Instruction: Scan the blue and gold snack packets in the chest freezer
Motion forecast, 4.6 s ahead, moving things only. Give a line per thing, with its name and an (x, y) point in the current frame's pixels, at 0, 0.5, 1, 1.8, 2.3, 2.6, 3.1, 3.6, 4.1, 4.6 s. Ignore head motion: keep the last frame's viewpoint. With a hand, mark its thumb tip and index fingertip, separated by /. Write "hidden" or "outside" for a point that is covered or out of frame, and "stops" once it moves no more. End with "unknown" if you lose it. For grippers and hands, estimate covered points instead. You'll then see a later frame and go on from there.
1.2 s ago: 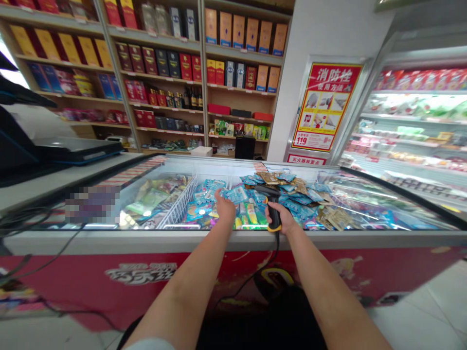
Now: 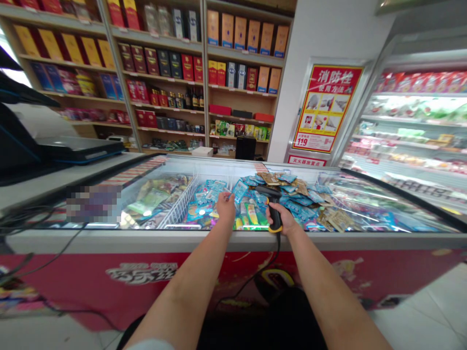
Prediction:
black and yellow barcode scanner: (274, 205) (274, 205) (274, 205) (274, 206) (274, 205) (274, 206) (274, 205) (274, 205) (277, 203) (283, 203)
blue snack packet: (239, 191) (240, 191) (242, 189) (243, 190) (242, 189) (239, 189) (222, 192) hidden hidden hidden
left hand: (232, 194)/(231, 195) (232, 195)/(230, 195) (233, 195)/(231, 194) (234, 195)/(233, 194) (233, 195)/(232, 194) (231, 195)/(229, 193) (221, 198)/(216, 193) (240, 206)/(242, 205) (247, 204)/(250, 200) (256, 209)/(262, 203)
right hand: (269, 203)/(268, 209) (269, 204)/(267, 207) (269, 203)/(267, 208) (269, 204)/(267, 207) (269, 204)/(267, 207) (269, 204)/(266, 207) (269, 203)/(266, 206) (270, 203)/(266, 206) (272, 201)/(272, 203) (280, 198)/(280, 203)

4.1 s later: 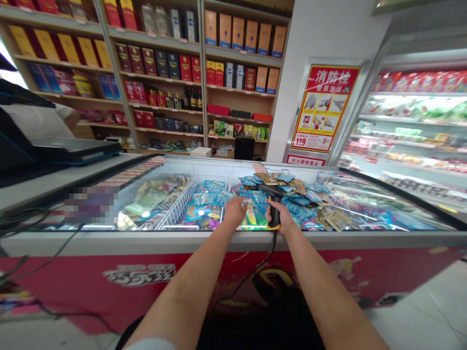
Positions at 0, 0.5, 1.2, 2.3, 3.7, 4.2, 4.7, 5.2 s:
blue snack packet: (257, 198) (257, 198) (236, 197) (237, 194) (222, 195) hidden hidden hidden
left hand: (245, 204)/(248, 201) (254, 209)/(260, 203) (233, 198)/(230, 194) (230, 198)/(231, 196) (229, 201)/(225, 193) (219, 198)/(215, 190) stops
right hand: (270, 201)/(270, 203) (277, 198)/(278, 203) (270, 202)/(269, 206) (268, 205)/(268, 213) stops

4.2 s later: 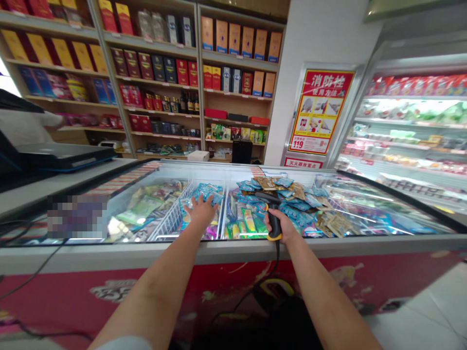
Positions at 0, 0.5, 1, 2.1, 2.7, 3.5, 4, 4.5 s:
black and yellow barcode scanner: (274, 211) (273, 211) (274, 211) (273, 212) (273, 214) (285, 212) (312, 187) hidden
bunch of blue snack packets: (204, 201) (201, 202) (202, 202) (200, 200) (193, 198) stops
left hand: (217, 204)/(212, 196) (213, 205)/(210, 197) (214, 205)/(212, 199) (215, 206)/(219, 197) (207, 195)/(206, 191) (227, 190)/(224, 186) (244, 181)/(237, 180) (253, 183)/(242, 182)
right hand: (268, 209)/(268, 216) (269, 210)/(267, 216) (269, 209)/(268, 218) (269, 209)/(269, 218) (268, 209)/(267, 219) (280, 207)/(279, 207) (308, 183)/(307, 184) unknown

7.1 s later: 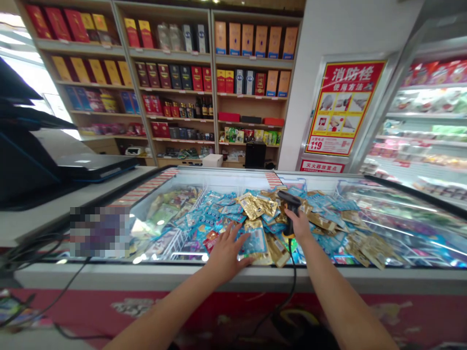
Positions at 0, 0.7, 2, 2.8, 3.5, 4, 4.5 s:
black and yellow barcode scanner: (291, 211) (299, 209) (299, 208) (300, 209) (300, 210) (299, 219) (272, 237)
bunch of blue snack packets: (207, 213) (207, 213) (184, 208) (177, 206) stops
red snack packet: (212, 240) (212, 240) (212, 240) (212, 240) (212, 240) (211, 242) (198, 241)
left hand: (250, 260)/(250, 235) (226, 224)/(226, 213) (210, 204)/(217, 198) (191, 214)/(181, 207) (210, 234)/(207, 219) (215, 247)/(211, 226) (205, 237)/(195, 216)
right hand: (285, 209)/(285, 207) (295, 208)/(291, 202) (296, 207)/(292, 204) (298, 208)/(293, 203) (297, 208)/(292, 204) (297, 218)/(293, 214) (268, 236)/(263, 230)

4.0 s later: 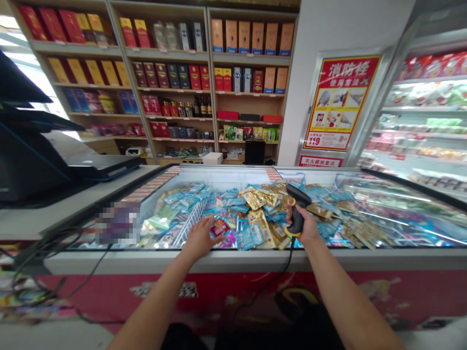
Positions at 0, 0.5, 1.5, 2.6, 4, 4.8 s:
black and yellow barcode scanner: (298, 207) (273, 223) (272, 226) (251, 222) (248, 230) (250, 229)
red snack packet: (219, 228) (207, 227) hidden hidden hidden hidden
blue snack packet: hidden hidden hidden (213, 217) (209, 208) (198, 208)
left hand: (221, 236)/(217, 217) (212, 227)/(202, 209) (208, 224)/(208, 219) (208, 225)/(207, 219) (204, 216)/(200, 215) (200, 215)/(194, 208)
right hand: (296, 206)/(292, 203) (270, 222)/(265, 218) (267, 226)/(264, 223) (246, 219)/(243, 221) (241, 230)/(243, 234) (242, 229)/(243, 232)

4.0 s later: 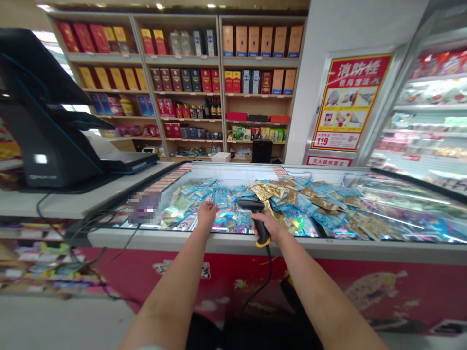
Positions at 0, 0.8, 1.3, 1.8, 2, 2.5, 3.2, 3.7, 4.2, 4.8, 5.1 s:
blue snack packet: (221, 198) (211, 198) hidden hidden hidden hidden hidden hidden hidden hidden hidden
blue snack packet: hidden hidden hidden (241, 213) (240, 211) (232, 203) (225, 200) (226, 200) (225, 199) (214, 199) hidden
left hand: (217, 205)/(213, 204) (213, 204)/(207, 198) (217, 204)/(217, 202) (239, 221)/(236, 209) (239, 217)/(235, 209) (230, 211)/(225, 202) (220, 207)/(217, 200) (220, 207)/(217, 201) (220, 207)/(217, 200) (212, 204)/(208, 199) unknown

